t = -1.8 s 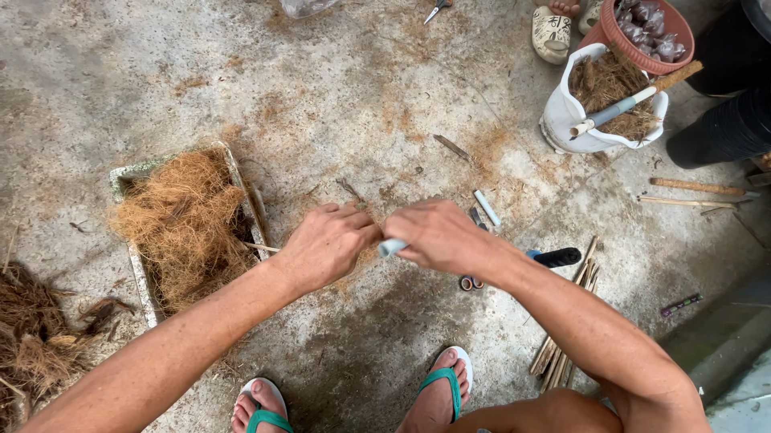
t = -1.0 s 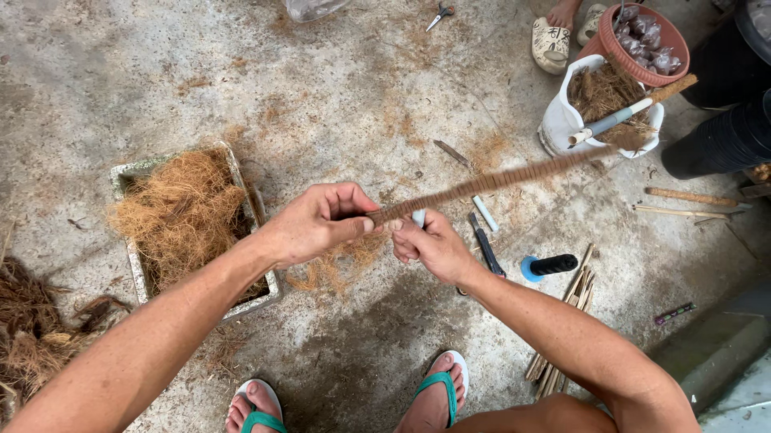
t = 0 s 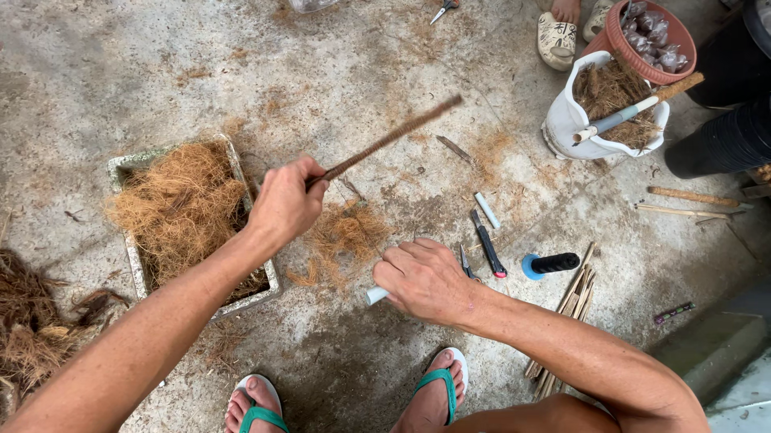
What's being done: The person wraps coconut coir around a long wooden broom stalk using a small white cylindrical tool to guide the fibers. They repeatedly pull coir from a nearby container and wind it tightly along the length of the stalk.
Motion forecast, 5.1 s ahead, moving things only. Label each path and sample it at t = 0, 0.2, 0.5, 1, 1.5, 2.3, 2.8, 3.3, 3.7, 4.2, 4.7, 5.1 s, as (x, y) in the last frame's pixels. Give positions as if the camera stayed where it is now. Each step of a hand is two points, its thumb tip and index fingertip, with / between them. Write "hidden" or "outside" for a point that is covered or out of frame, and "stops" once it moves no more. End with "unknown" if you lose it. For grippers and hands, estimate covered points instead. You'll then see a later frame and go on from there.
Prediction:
coir-wrapped wooden stalk: (376, 146) (396, 189) (385, 241) (411, 295) (429, 130) (406, 184) (415, 273) (458, 264) (412, 118) (430, 192) (440, 282) (455, 297)
small white tube with black thread: (381, 293) (383, 300) (412, 244) (439, 180) (414, 235) (381, 307) (431, 221) (444, 186) (406, 256) (378, 302) (429, 212) (426, 209)
left hand: (314, 189)/(321, 188) (317, 197)/(326, 204) (334, 220)/(341, 234) (329, 256)/(330, 259) (347, 194)/(352, 185) (339, 197)/(339, 202) (357, 224)/(355, 238) (367, 247)/(370, 245) (354, 188)/(355, 181) (350, 211)/(362, 215) (371, 244)/(368, 251) (364, 259)/(369, 258)
right hand: (383, 289)/(389, 277) (386, 271)/(396, 274) (393, 220)/(420, 228) (414, 188)/(436, 197) (393, 236)/(410, 253) (381, 305)/(400, 291) (411, 210)/(434, 218) (419, 196)/(440, 209) (383, 256)/(401, 267) (388, 291)/(399, 286) (411, 215)/(423, 213) (403, 225)/(428, 229)

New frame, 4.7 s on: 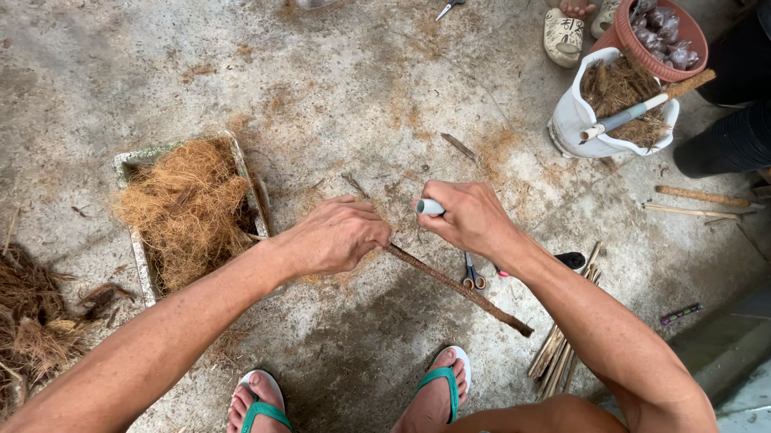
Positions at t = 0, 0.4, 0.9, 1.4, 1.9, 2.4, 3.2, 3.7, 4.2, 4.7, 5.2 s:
coir-wrapped wooden stalk: (443, 279) (458, 294) (456, 160) (419, 143) (392, 134) (398, 211) (502, 246) (413, 137) (473, 214) (472, 209) (405, 242)
small white tube with black thread: (432, 208) (430, 205) (406, 249) (383, 263) (385, 281) (420, 243) (445, 191) (392, 275) (408, 268) (418, 246) (425, 221)
left hand: (374, 241)/(370, 247) (367, 256)/(372, 255) (368, 213)/(374, 199) (357, 199)/(356, 198) (332, 183)/(335, 179) (347, 204)/(353, 206) (366, 231)/(380, 226) (344, 197)/(349, 183) (356, 216)/(359, 228) (361, 227)/(370, 236) (353, 240)/(366, 243)
right hand: (414, 211)/(426, 209) (407, 222)/(431, 226) (381, 250)/(401, 258) (373, 268)/(390, 256) (389, 279)/(394, 266) (401, 217)/(425, 226) (418, 199)/(441, 212) (380, 278)/(393, 279) (409, 241)/(417, 246) (402, 241)/(417, 236) (403, 225)/(420, 220)

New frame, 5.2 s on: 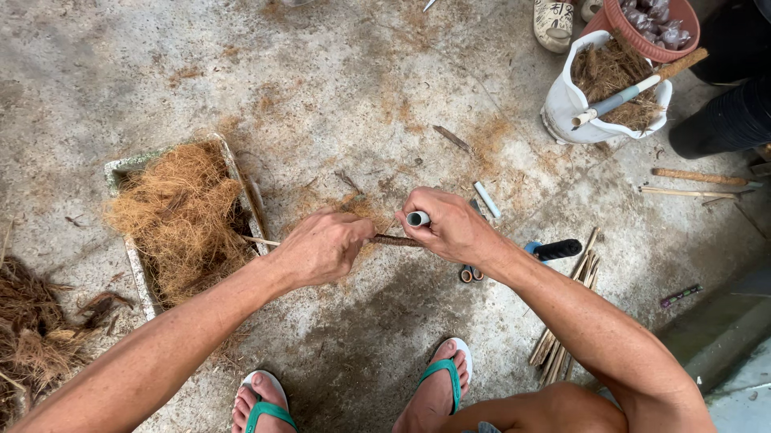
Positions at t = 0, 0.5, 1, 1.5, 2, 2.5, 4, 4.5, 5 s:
coir-wrapped wooden stalk: (400, 241) (438, 283) (432, 295) (421, 115) (419, 106) (436, 108) (436, 276) (513, 208) (431, 104)
small white tube with black thread: (419, 219) (410, 222) (404, 195) (400, 231) (410, 239) (400, 247) (407, 206) (408, 193) (379, 218)
left hand: (348, 240)/(360, 243) (351, 250)/(355, 262) (332, 238)/(331, 244) (349, 187)/(352, 183) (342, 178)/(359, 181) (359, 190)/(363, 192) (359, 243)/(357, 240) (357, 222)/(365, 214) (360, 179)/(356, 175)
right hand: (397, 224)/(414, 218) (396, 227)/(405, 218) (376, 212)/(407, 214) (379, 228)/(391, 241) (383, 238)/(400, 235) (377, 253)/(395, 246) (382, 227)/(407, 226) (382, 210)/(395, 211) (373, 224)/(380, 224)

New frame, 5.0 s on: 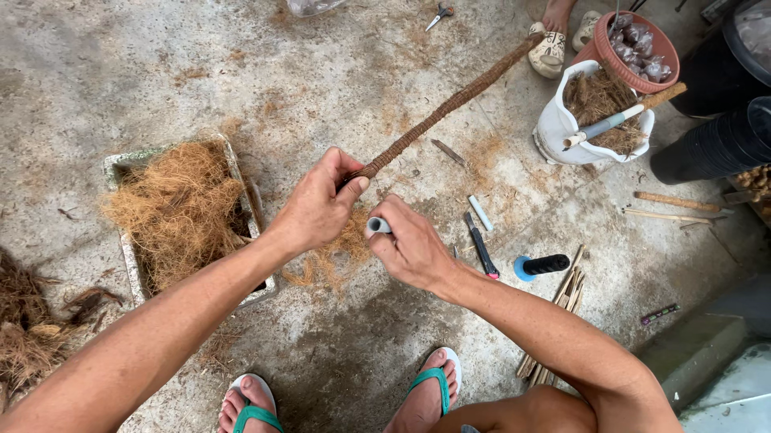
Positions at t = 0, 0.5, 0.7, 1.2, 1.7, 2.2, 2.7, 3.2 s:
coir-wrapped wooden stalk: (434, 117) (461, 188) (381, 221) (417, 293) (466, 150) (413, 117) (425, 186) (424, 266)
small white tube with black thread: (379, 225) (390, 223) (398, 209) (391, 209) (397, 206) (368, 252) (386, 252) (411, 190)
left hand: (362, 186)/(359, 183) (360, 200)/(356, 210) (359, 225)/(355, 229) (331, 253)/(331, 253) (347, 200)/(352, 201) (342, 176)/(343, 181) (348, 200)/(347, 211) (352, 240)/(342, 250)
right hand: (374, 231)/(381, 231) (383, 220)/(389, 219) (404, 214)/(400, 202) (367, 232)/(388, 228) (379, 208)/(380, 220) (359, 261)/(373, 250) (379, 231)/(387, 235) (387, 208)/(406, 202)

